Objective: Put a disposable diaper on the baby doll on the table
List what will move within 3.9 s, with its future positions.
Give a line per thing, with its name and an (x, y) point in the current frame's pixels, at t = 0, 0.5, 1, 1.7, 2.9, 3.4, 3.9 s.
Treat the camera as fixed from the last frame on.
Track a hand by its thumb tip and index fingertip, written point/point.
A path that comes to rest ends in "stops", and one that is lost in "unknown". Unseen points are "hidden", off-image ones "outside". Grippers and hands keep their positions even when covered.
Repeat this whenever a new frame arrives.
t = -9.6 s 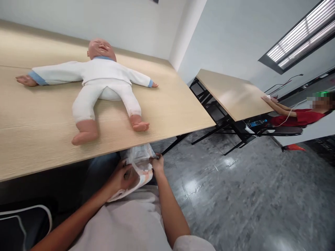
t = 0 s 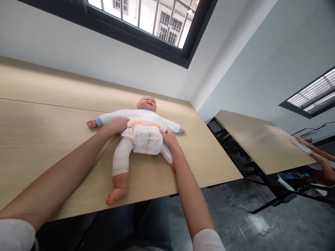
white disposable diaper: (146, 137) (143, 139) (142, 139) (137, 139) (135, 137) (139, 141) (134, 140)
right hand: (159, 129)/(159, 128) (159, 132)/(157, 132) (160, 132)/(159, 134) (161, 126)/(161, 129) (163, 135)/(165, 135) (164, 137)/(163, 133) (161, 133)/(163, 129)

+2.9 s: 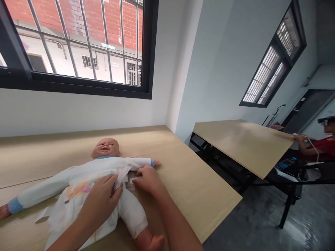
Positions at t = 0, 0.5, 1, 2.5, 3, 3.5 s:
white disposable diaper: (86, 206) (91, 211) (87, 209) stops
left hand: (120, 185)/(117, 191) (122, 173)/(113, 175) unknown
right hand: (133, 180)/(136, 178) (135, 183)/(133, 178) (131, 179)/(133, 171) (134, 170)/(133, 172) (136, 172)/(139, 174) (130, 175)/(134, 169)

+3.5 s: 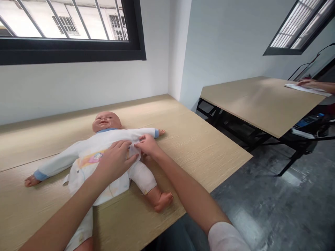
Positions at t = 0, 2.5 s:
left hand: (137, 154)/(136, 147) (137, 159)/(134, 164)
right hand: (136, 145)/(139, 140) (143, 149)/(146, 148)

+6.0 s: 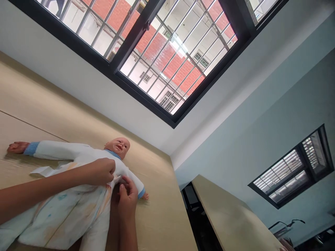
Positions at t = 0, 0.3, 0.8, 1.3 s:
left hand: (109, 176)/(105, 176) (106, 178)/(103, 176) (103, 178)/(105, 176) (95, 178)/(95, 171)
right hand: (121, 185)/(122, 177) (116, 190)/(115, 194) (115, 186)/(114, 183) (111, 186)/(108, 177)

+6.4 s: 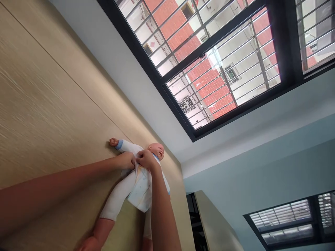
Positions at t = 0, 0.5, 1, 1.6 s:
white disposable diaper: (142, 186) (140, 188) (141, 191) (142, 193)
right hand: (138, 161)/(141, 161) (136, 162)/(136, 162) (138, 160)/(134, 158) (136, 169)/(132, 174)

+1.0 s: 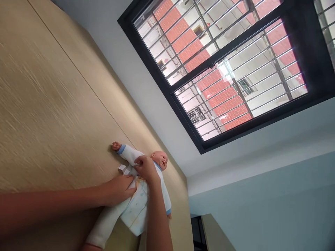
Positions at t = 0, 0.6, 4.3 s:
left hand: (136, 186)/(136, 188) (129, 168)/(126, 167) (129, 202)/(145, 177)
right hand: (137, 168)/(134, 165) (133, 177)/(129, 183) (147, 167)/(146, 171)

